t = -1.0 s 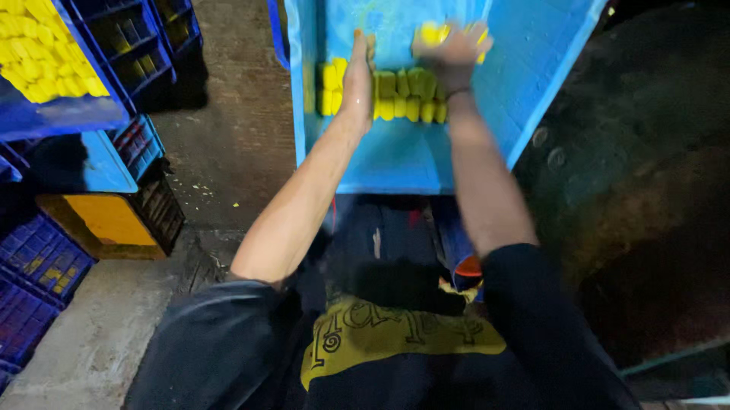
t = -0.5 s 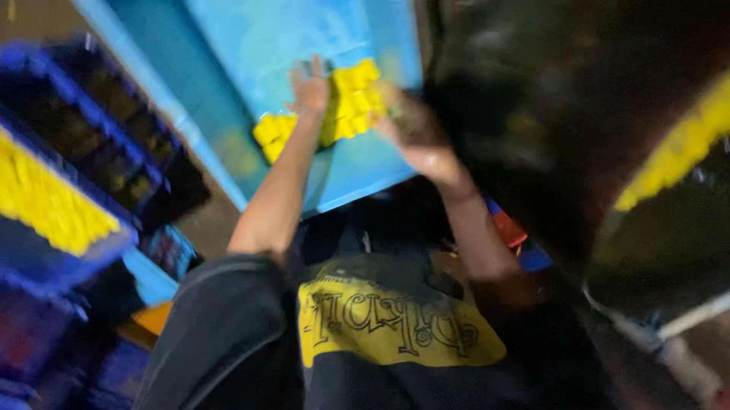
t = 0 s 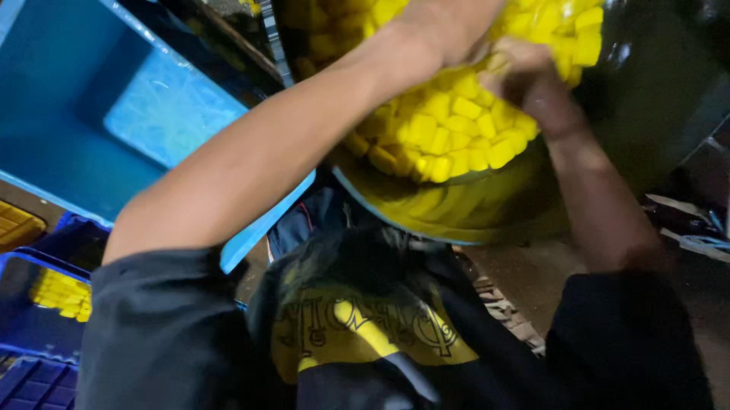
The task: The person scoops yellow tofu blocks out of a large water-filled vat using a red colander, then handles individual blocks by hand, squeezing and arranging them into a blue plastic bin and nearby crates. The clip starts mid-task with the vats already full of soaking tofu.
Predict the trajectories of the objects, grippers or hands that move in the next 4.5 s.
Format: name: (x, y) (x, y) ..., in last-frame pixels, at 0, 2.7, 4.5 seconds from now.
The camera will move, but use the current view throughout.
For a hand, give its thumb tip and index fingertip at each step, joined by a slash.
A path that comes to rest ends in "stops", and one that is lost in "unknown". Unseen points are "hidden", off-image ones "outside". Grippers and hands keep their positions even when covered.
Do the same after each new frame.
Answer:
left hand: (477, 41)/(477, 27) outside (488, 21)/(476, 21)
right hand: (467, 69)/(482, 41) (317, 64)/outside (468, 58)/(476, 35)

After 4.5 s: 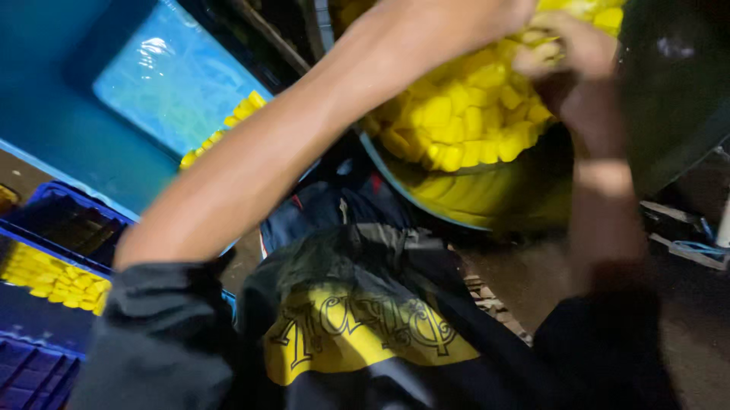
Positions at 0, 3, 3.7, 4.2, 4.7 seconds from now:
large stack of yellow tofu blocks: hidden hidden (199, 76) (215, 100) (215, 100)
small stack of yellow tofu blocks: hidden (359, 36) (207, 50) (228, 82) (228, 82)
right hand: (499, 55)/(509, 30) (306, 92)/(293, 8) (148, 97)/(159, 61) (149, 97)/(155, 55) (487, 58)/(505, 35)

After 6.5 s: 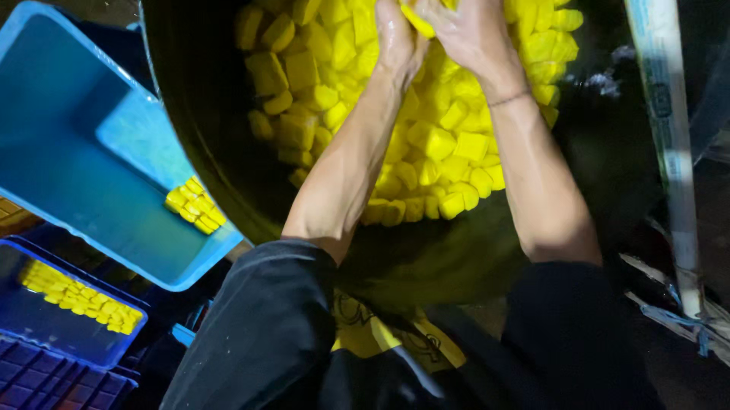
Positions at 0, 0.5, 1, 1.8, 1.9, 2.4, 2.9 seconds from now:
large stack of yellow tofu blocks: hidden hidden (212, 86) (164, 183) (169, 184) (163, 186) (163, 186)
small stack of yellow tofu blocks: hidden hidden outside (70, 204) (76, 203) hidden hidden

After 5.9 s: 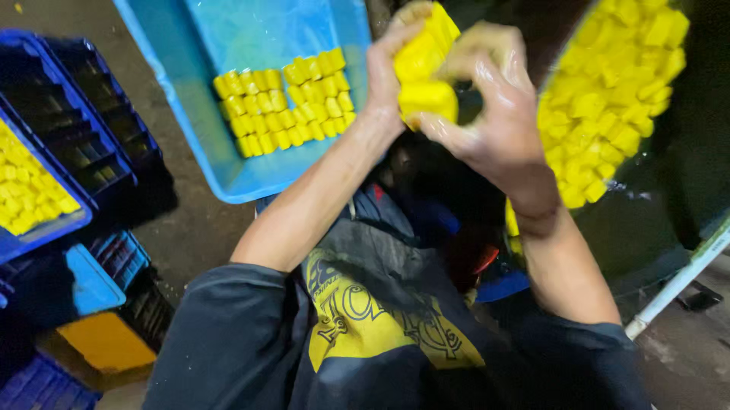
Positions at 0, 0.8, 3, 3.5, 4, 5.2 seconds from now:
large stack of yellow tofu blocks: (424, 48) (289, 41) hidden (308, 49) stops
small stack of yellow tofu blocks: (429, 102) (327, 39) hidden (335, 42) stops
large stack of yellow tofu blocks: hidden hidden (584, 57) (608, 74) outside hidden
left hand: (412, 25)/(429, 14) outside/(275, 14) (594, 54)/(596, 39) (611, 23)/(627, 37) outside (251, 39)/(243, 43)
right hand: (425, 124)/(455, 63) (248, 27)/outside (616, 70)/(617, 58) unknown

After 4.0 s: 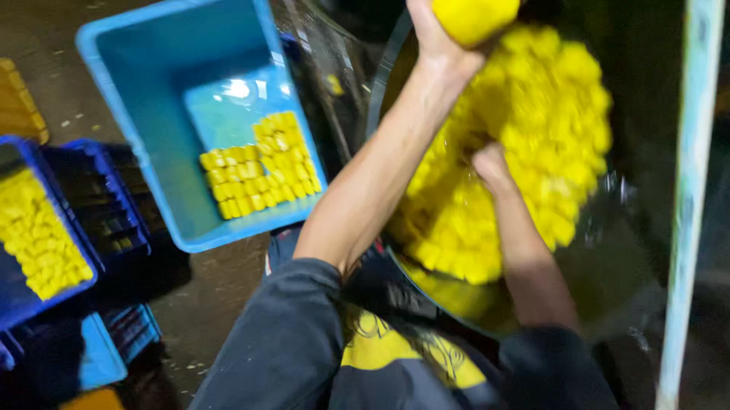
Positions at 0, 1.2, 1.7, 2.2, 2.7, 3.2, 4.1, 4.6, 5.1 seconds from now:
large stack of yellow tofu blocks: (473, 17) hidden (211, 149) stops
small stack of yellow tofu blocks: hidden (229, 111) (241, 142) stops
large stack of yellow tofu blocks: hidden hidden hidden hidden hidden hidden (522, 109) (448, 86) (348, 56)
left hand: outside (223, 129)/(225, 134) (244, 164)/(218, 141) (483, 143)/(470, 143) (442, 203)/(443, 201) (455, 106)/(459, 98) (515, 80)/(531, 72) unknown
right hand: (452, 129)/(454, 113) (192, 103)/(205, 107) (206, 111)/(218, 105) (479, 183)/(493, 165) (468, 194)/(476, 179) (512, 74)/(520, 53) (527, 96)/(546, 85) (469, 172)/(476, 169) (368, 147)/(379, 98)

